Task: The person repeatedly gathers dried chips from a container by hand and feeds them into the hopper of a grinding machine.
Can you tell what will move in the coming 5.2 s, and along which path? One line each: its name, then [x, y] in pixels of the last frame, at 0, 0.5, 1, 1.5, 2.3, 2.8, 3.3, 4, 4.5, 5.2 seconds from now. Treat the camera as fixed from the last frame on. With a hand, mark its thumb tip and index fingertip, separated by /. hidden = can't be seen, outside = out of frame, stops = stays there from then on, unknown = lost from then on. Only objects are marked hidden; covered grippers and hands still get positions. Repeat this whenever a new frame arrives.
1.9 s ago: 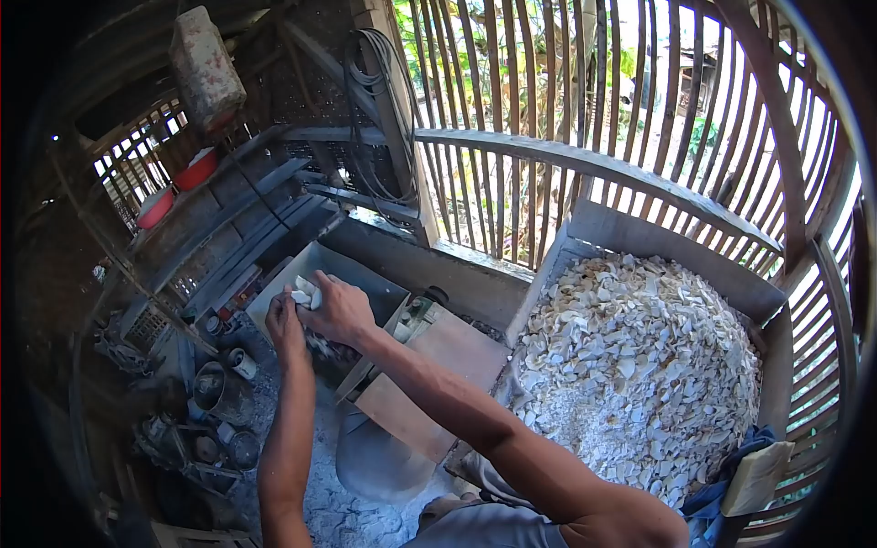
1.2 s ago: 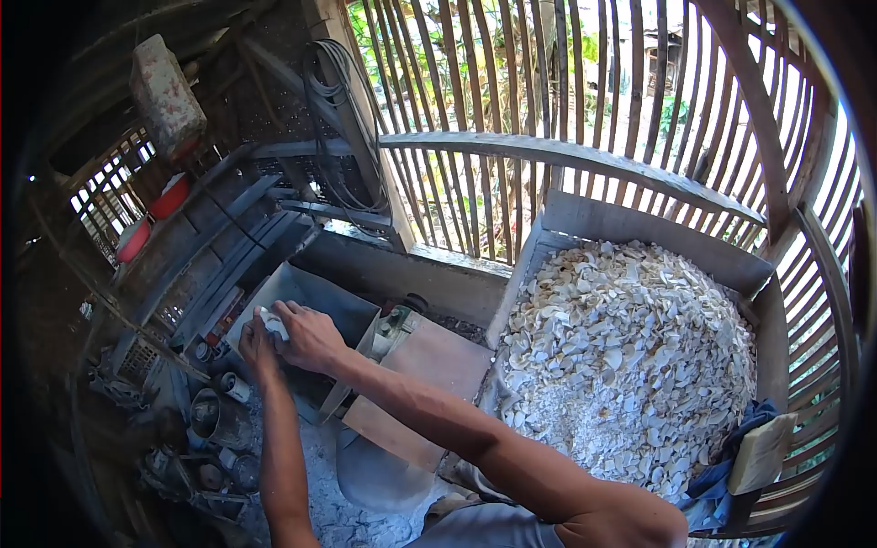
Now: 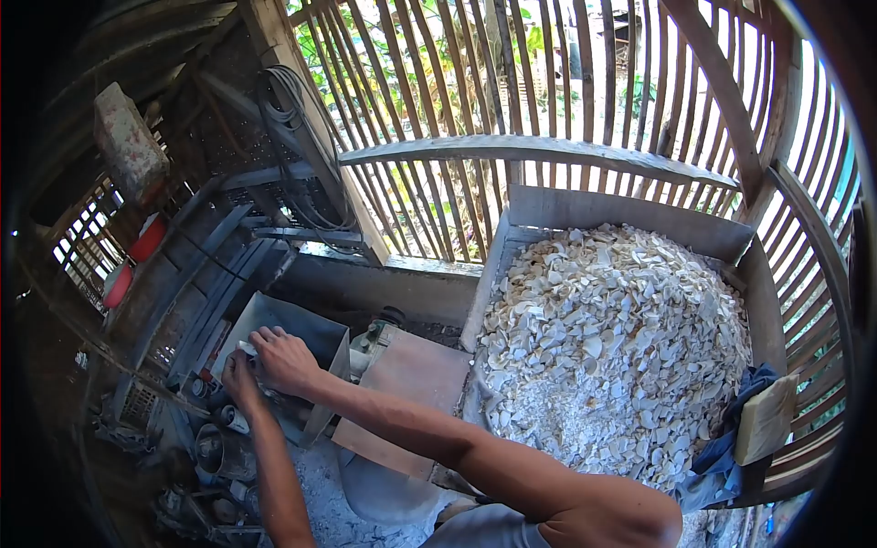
handful of dried white chips: hidden hidden hidden [570, 376] [592, 395] [591, 379] [590, 386] [481, 338] [232, 332] [248, 348]
left hand: [236, 346]/[249, 353] [242, 352]/[239, 341] [259, 373]/[250, 348] [565, 366]/[543, 344] [572, 376]/[578, 368] [569, 373]/[577, 367] [575, 374]/[578, 376] [442, 339]/[456, 328] [206, 332]/[224, 320] [233, 342]/[242, 345]
right hand: [258, 365]/[257, 341] [256, 354]/[256, 327] [584, 327]/[606, 308] [565, 400]/[575, 369] [580, 414]/[619, 378] [585, 393]/[600, 373] [593, 385]/[597, 381] [481, 344]/[486, 330] [229, 330]/[240, 317] [246, 357]/[263, 336]

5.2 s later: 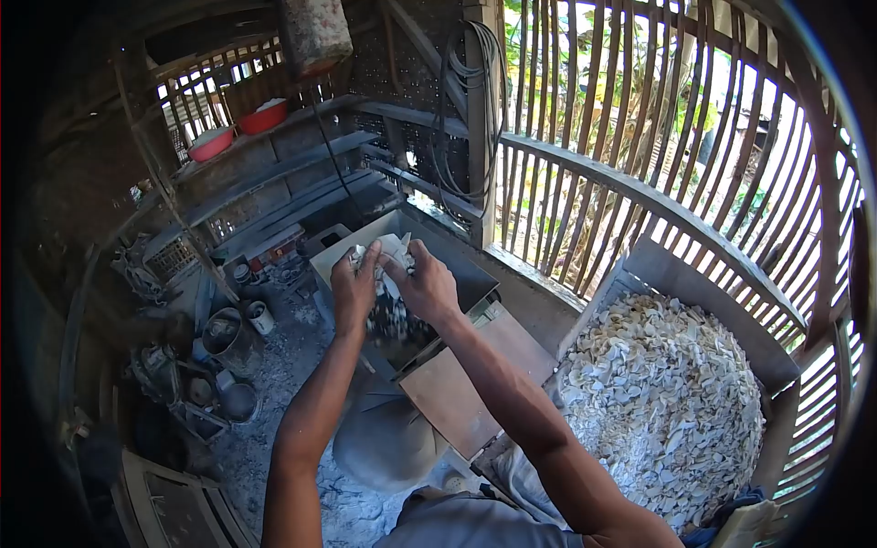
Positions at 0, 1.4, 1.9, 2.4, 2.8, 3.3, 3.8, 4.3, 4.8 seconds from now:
handful of dried white chips: [385, 256] [377, 273] [363, 275] hidden hidden hidden hidden hidden hidden
handful of dried white chips: hidden hidden hidden hidden hidden [625, 441] [626, 440] [625, 434] [644, 429]
left hand: [374, 242]/[373, 251] [371, 272]/[371, 261] [359, 276]/[365, 262] [358, 266]/[362, 254] [583, 437]/[590, 422] [603, 473]/[625, 429] [619, 455]/[628, 415] [612, 420]/[621, 421] [632, 416]/[640, 414]
right hand: [385, 264]/[407, 252] [389, 280]/[392, 261] [376, 285]/[381, 262] [506, 322]/[544, 285] [674, 503]/[694, 516] [636, 444]/[650, 434] [601, 463]/[651, 437] [617, 438]/[640, 427] [644, 426]/[649, 418]

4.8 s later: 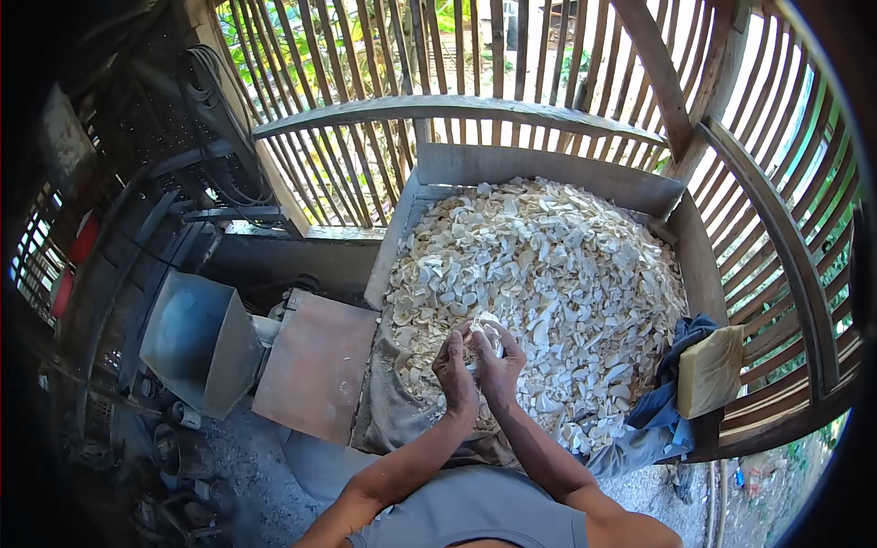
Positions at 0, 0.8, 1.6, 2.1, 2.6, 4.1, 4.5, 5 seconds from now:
handful of dried white chips: [481, 338] [195, 272] [158, 325] [160, 318] [161, 328] hidden hidden hidden
left hand: [453, 334]/[468, 325] [158, 288]/[174, 255] [140, 322]/[159, 334] [146, 314]/[161, 318] [152, 322]/[156, 317] [161, 330]/[159, 317] [159, 329]/[160, 310] [167, 343]/[168, 317]
right hand: [478, 336]/[482, 324] [181, 273]/[189, 246] [150, 334]/[164, 319] [152, 322]/[170, 316] [164, 341]/[157, 315] [168, 338]/[162, 323] [234, 281]/[234, 266] [423, 249]/[446, 230]

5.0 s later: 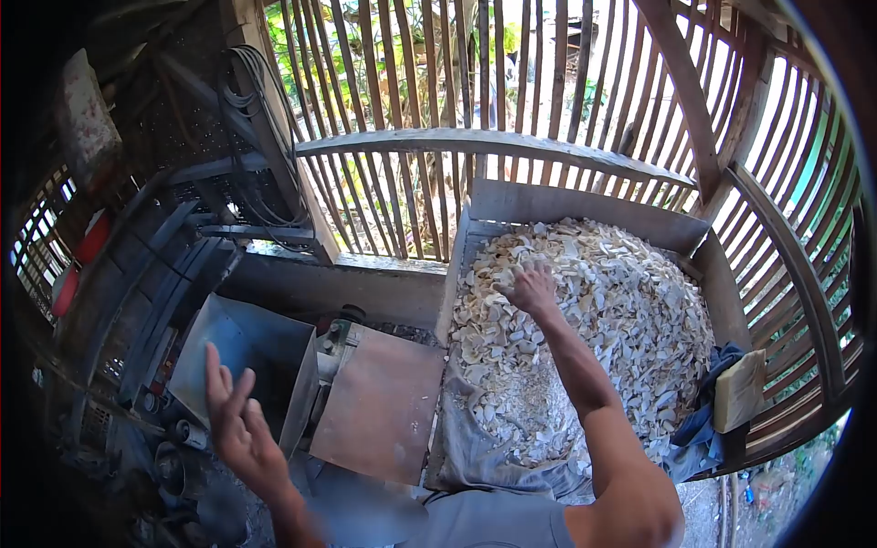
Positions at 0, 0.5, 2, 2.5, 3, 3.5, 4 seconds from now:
handful of dried white chips: hidden [492, 343] [547, 348] [559, 344] [417, 292] [192, 332] [207, 342]
left hand: [247, 401]/[248, 369] [495, 364]/[472, 335] [539, 348]/[542, 341] [547, 346]/[546, 332] [381, 302]/[383, 278] [163, 331]/[174, 322] [186, 334]/[193, 336]
right hand: [496, 289]/[515, 270] [497, 342]/[511, 322] [554, 357]/[564, 347] [566, 350]/[565, 337] [416, 297]/[416, 269] [184, 325]/[189, 311] [202, 342]/[213, 319]

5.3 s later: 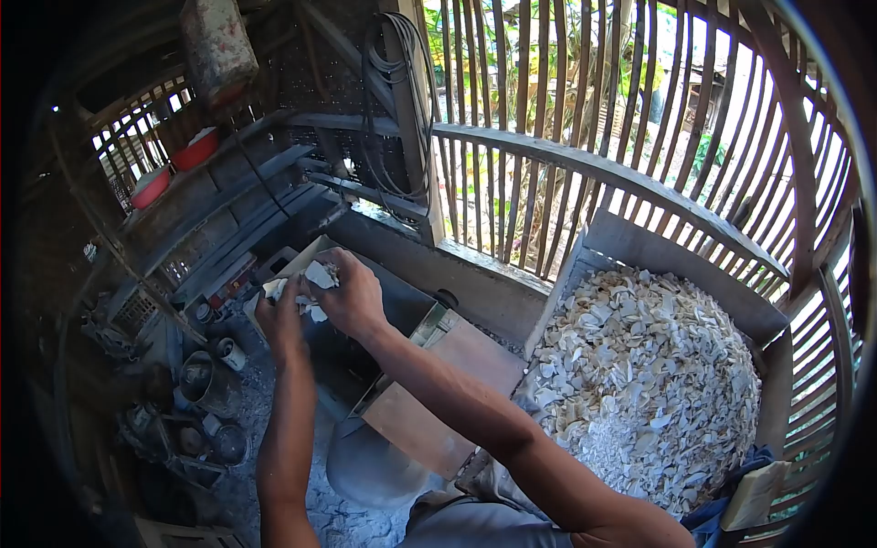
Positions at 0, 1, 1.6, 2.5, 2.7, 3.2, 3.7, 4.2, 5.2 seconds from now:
handful of dried white chips: hidden hidden hidden hidden hidden hidden [591, 389] [595, 406] [616, 393]
left hand: [292, 276]/[291, 278] [291, 279]/[290, 277] [293, 283]/[291, 276] [289, 297]/[295, 284] [288, 289]/[295, 279] [496, 404]/[502, 396] [604, 422]/[577, 368] [596, 422]/[574, 370] [608, 385]/[608, 378]
right hand: [308, 283]/[322, 260] [321, 290]/[324, 262] [318, 294]/[322, 271] [327, 294]/[320, 286] [328, 298]/[324, 288] [599, 342]/[626, 328] [590, 375]/[607, 359] [596, 419]/[629, 391] [622, 389]/[627, 385]

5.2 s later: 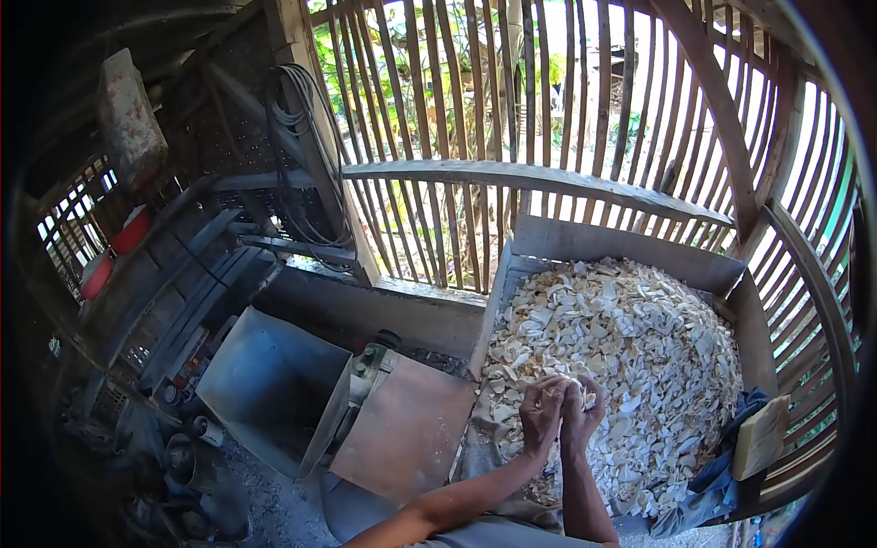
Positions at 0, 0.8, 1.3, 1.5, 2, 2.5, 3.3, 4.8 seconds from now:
handful of dried white chips: [570, 393] [517, 343] [238, 313] [233, 323] [232, 331] [230, 336] [227, 341] [242, 339]
left hand: [559, 388]/[558, 381] [495, 345]/[488, 335] [211, 313]/[221, 310] [213, 320]/[223, 322] [214, 323]/[220, 331] [221, 333]/[221, 331] [212, 329]/[218, 336] [227, 331]/[238, 340]
right hand: [574, 389]/[579, 383] [512, 344]/[517, 332] [225, 308]/[237, 301] [226, 324]/[241, 316] [228, 334]/[244, 318] [237, 342]/[240, 317] [239, 343]/[242, 317] [238, 327]/[247, 321]

